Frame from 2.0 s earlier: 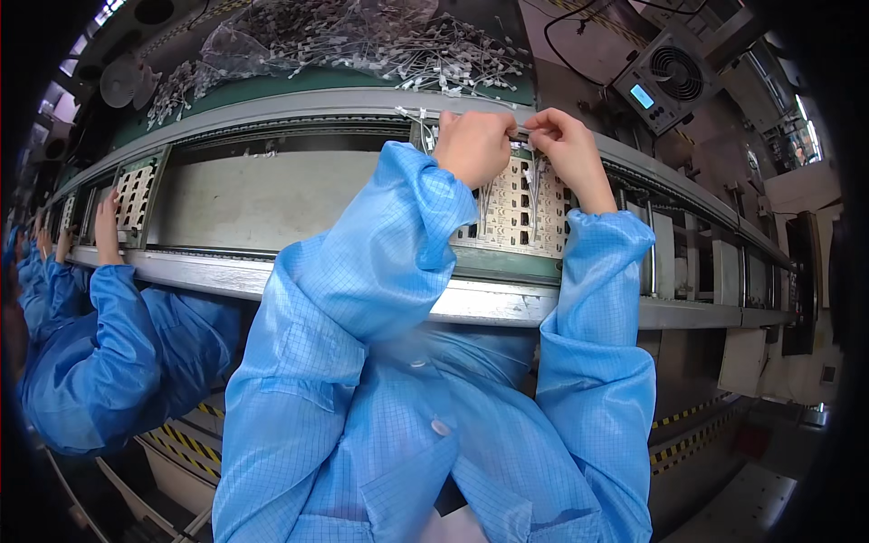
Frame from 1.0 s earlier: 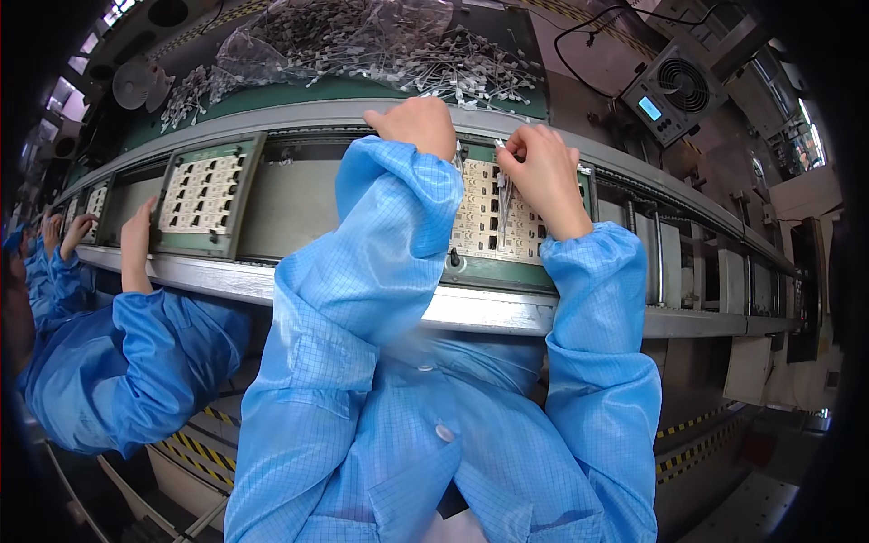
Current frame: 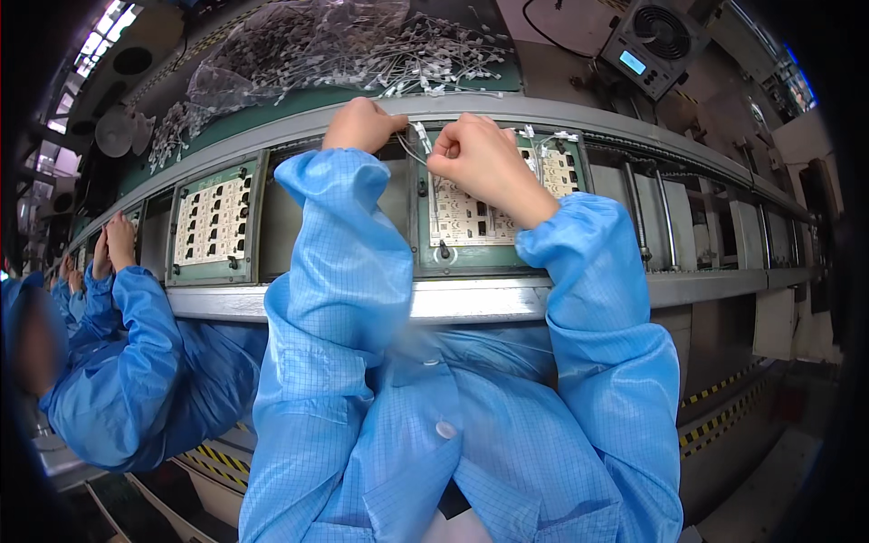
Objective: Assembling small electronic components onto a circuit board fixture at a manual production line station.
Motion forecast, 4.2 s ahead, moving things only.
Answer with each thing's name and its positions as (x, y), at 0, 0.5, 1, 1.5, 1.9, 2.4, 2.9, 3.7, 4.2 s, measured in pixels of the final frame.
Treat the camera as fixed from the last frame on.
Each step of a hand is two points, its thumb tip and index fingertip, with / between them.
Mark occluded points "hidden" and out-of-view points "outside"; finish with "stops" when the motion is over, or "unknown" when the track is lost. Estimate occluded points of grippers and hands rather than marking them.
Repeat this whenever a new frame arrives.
gray wire with white connector: (411, 149) (421, 147) (443, 129) (441, 117) (448, 128) (473, 132) stops
left hand: (409, 125)/(387, 133) (416, 107)/(380, 121) (441, 105)/(418, 101) (428, 99)/(441, 90) (423, 120)/(418, 117) (448, 126)/(454, 126) (446, 129)/(457, 128) (448, 135)/(430, 127) (443, 116)/(439, 117)
right hand: (440, 158)/(449, 157) (437, 187)/(435, 186) (451, 167)/(442, 167) (440, 101)/(434, 86) (459, 121)/(467, 117) (485, 136)/(482, 124) (485, 132)/(478, 113) (482, 131)/(485, 124) (482, 132)/(486, 127)

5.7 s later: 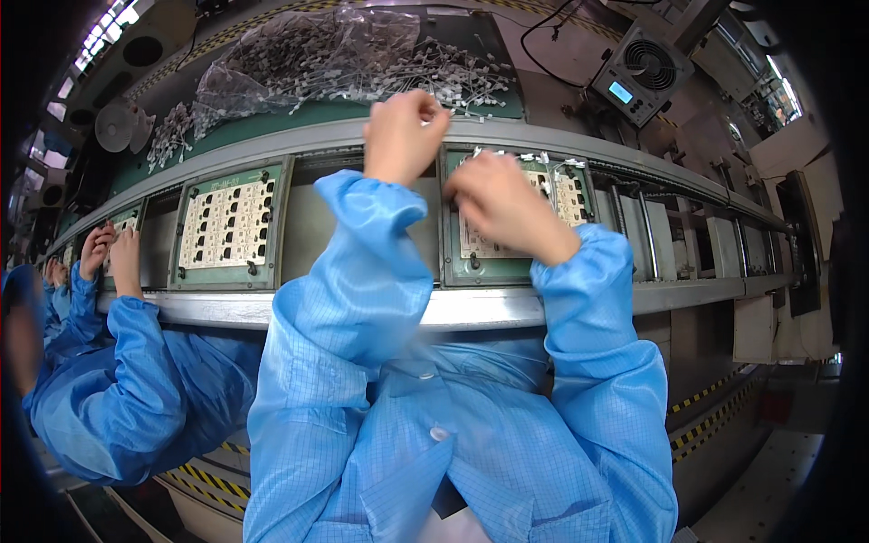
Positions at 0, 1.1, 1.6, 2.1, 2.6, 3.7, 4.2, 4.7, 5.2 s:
green fixture with circuit board: (519, 214) (722, 230) (747, 240) (762, 244) stops
green fixture with circuit board: (228, 224) (228, 224) (228, 224) (228, 224) (244, 230) (443, 223) stops
gray wire with white connector: hidden hidden hidden hidden hidden (478, 135) (476, 135) (472, 127) (480, 117)
gray wire with white connector: hidden hidden hidden hidden hidden hidden (401, 96) (407, 112) (403, 47)
left hand: (442, 111)/(429, 110) (394, 120)/(390, 119) (332, 123)/(328, 122) (346, 215)/(336, 186) (172, 221)/(166, 240) (388, 109)/(389, 103) (391, 92)/(405, 96) (399, 118)/(397, 113) (406, 29)/(404, 25)
right hand: (466, 199)/(457, 194) (698, 264)/(691, 254) (733, 269)/(727, 261) (677, 232)/(665, 220) (512, 161)/(496, 148) (503, 132)/(500, 118) (499, 129)/(494, 121) (497, 130)/(491, 125) (500, 125)/(500, 115)

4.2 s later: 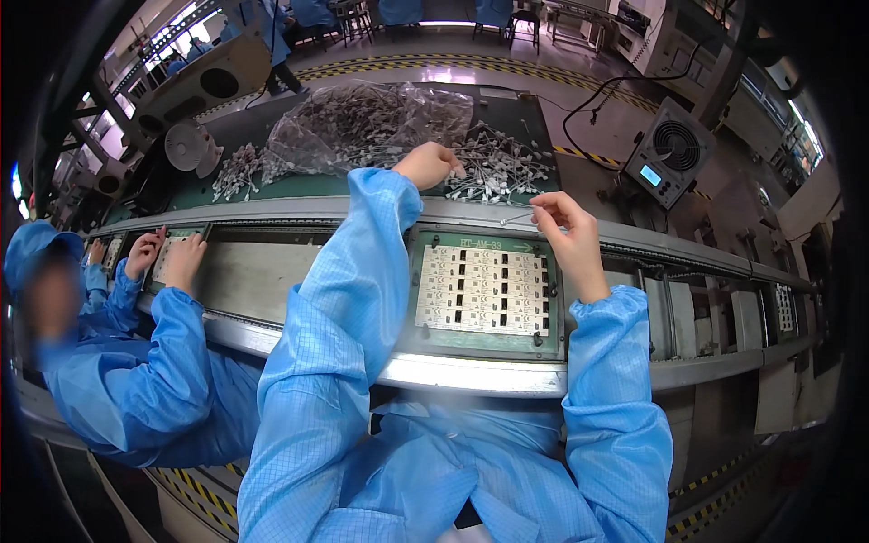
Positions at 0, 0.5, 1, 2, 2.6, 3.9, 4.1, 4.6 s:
gray wire with white connector: (517, 216) (515, 209) (522, 200) (478, 226) stops
gray wire with white connector: (456, 174) (461, 189) (461, 129) (436, 213) (437, 221) stops
gray wire with white connector: hidden hidden hidden hidden hidden (459, 167) (441, 167) (425, 165)
left hand: (448, 168)/(460, 174) (453, 193)/(452, 188) (464, 113)/(462, 108) (429, 243)/(428, 238) (428, 257)/(428, 250) (451, 165)/(447, 164) (431, 162)/(430, 160) (421, 191)/(413, 188)
right hand: (537, 212)/(533, 205) (535, 213)/(531, 208) (538, 208)/(539, 199) (496, 256)/(499, 254) (496, 262)/(498, 261) (485, 260)/(488, 257) stops

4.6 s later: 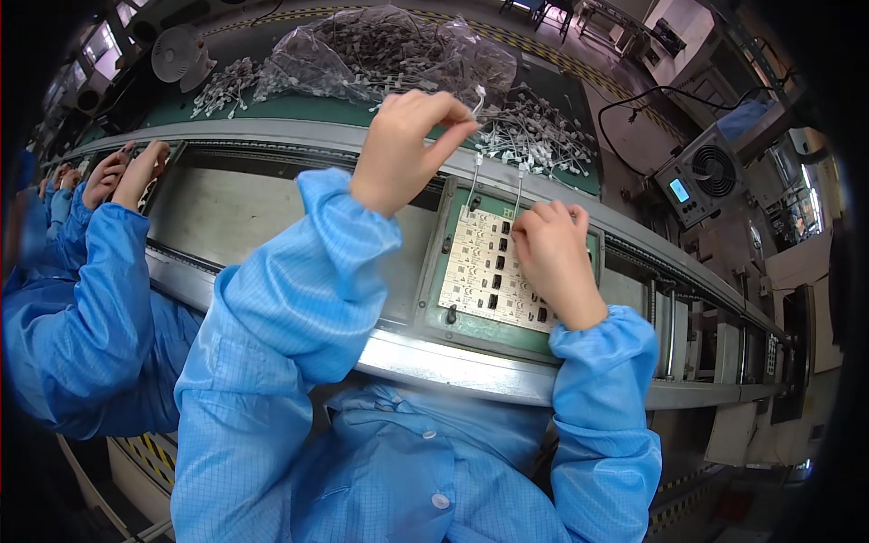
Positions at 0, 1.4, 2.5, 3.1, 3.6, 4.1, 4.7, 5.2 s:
gray wire with white connector: (478, 106) (465, 186) (472, 189) (478, 190) stops
gray wire with white connector: hidden (566, 72) (617, 210) (621, 208) (603, 223) (573, 216) (572, 217) (566, 212)
gray wire with white connector: hidden hidden hidden hidden hidden (536, 110) (562, 64) (481, 219)
left hand: (475, 133)/(465, 127) (450, 230)/(455, 224) (452, 229)/(453, 229) (442, 250)/(446, 244) (495, 149)/(503, 142) (541, 94)/(535, 96) (550, 59)/(551, 53) (459, 256)/(469, 252)
right hand: (522, 232)/(522, 232) (573, 46)/(580, 48) (642, 236)/(635, 229) (642, 235)/(636, 230) (610, 240)/(611, 235) (571, 250)/(574, 248) (568, 252)/(571, 251) (579, 230)/(578, 228)

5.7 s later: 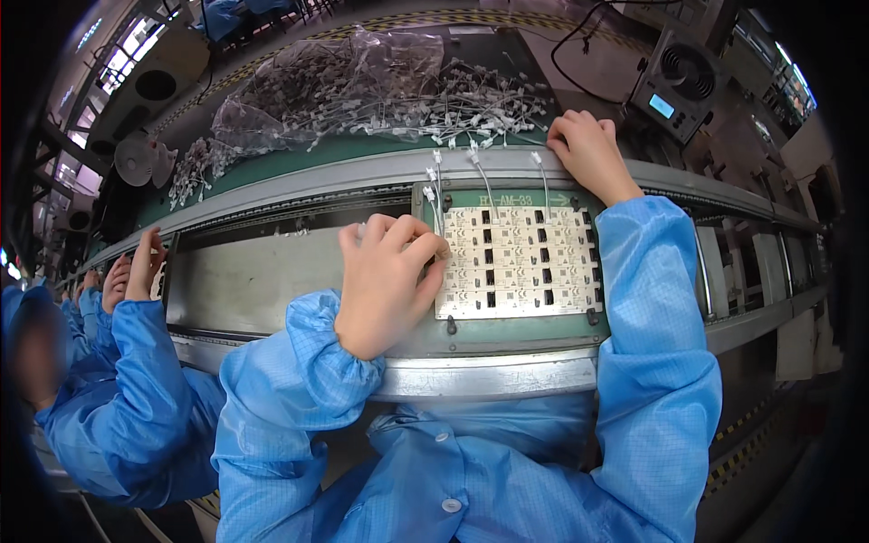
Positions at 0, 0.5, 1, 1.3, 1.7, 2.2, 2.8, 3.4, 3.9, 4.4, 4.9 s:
gray wire with white connector: (531, 138) (544, 122) (556, 113) (553, 101) (549, 112) (525, 156) (479, 198) (481, 198) (490, 200) stops
gray wire with white connector: hidden hidden hidden hidden hidden hidden (437, 122) (433, 61) (428, 220) (429, 233) (429, 230)
gray wire with white connector: hidden hidden hidden hidden hidden hidden hidden hidden (491, 134) (509, 70) (545, 77)
left hand: (436, 266)/(438, 256) (434, 261)/(435, 252) (432, 259)/(434, 252) (429, 264)/(427, 258) (434, 272)/(436, 268) (430, 142)/(439, 132) (434, 120)/(431, 113) (435, 79)/(432, 73) (442, 273)/(440, 268) (434, 281)/(434, 274) (438, 293)/(439, 285)
right hand: (554, 142)/(556, 142) (570, 111)/(571, 102) (583, 105)/(579, 91) (578, 108)/(576, 96) (577, 115)/(572, 104) (565, 180)/(559, 169) (506, 232)/(507, 230) (510, 245)/(506, 240) (494, 141)/(508, 137) (511, 44)/(517, 44) (578, 73)/(565, 65)

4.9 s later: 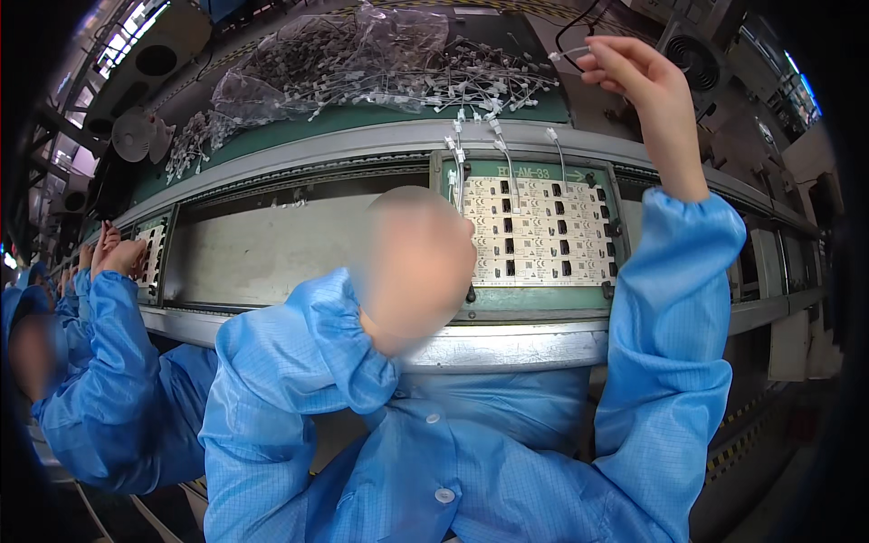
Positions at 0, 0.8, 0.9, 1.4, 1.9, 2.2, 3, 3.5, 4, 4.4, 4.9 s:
gray wire with white connector: (572, 52) (537, 186) (533, 183) (520, 178) (519, 178) (518, 176) (525, 181) stops
gray wire with white connector: hidden hidden hidden (468, 84) (455, 75) (457, 129) (469, 230) (463, 232) (465, 227) stops
gray wire with white connector: hidden hidden hidden hidden hidden hidden (500, 111) (532, 37) (587, 88) (611, 114) (625, 165)
left hand: (458, 260)/(459, 252) (439, 115)/(435, 107) (438, 110)/(433, 104) (463, 85)/(451, 74) (454, 84)/(455, 78) (448, 156)/(445, 148) (464, 268)/(466, 259) (456, 273)/(462, 262) stops
right hand: (602, 51)/(588, 44) (549, 225)/(546, 217) (543, 224)/(542, 217) (530, 225)/(530, 220) (534, 224)/(536, 221) (537, 226)/(537, 223) (512, 110)/(513, 103) (554, 37)/(545, 35) (634, 96)/(618, 90) (649, 130)/(639, 129) (658, 193)/(648, 187)

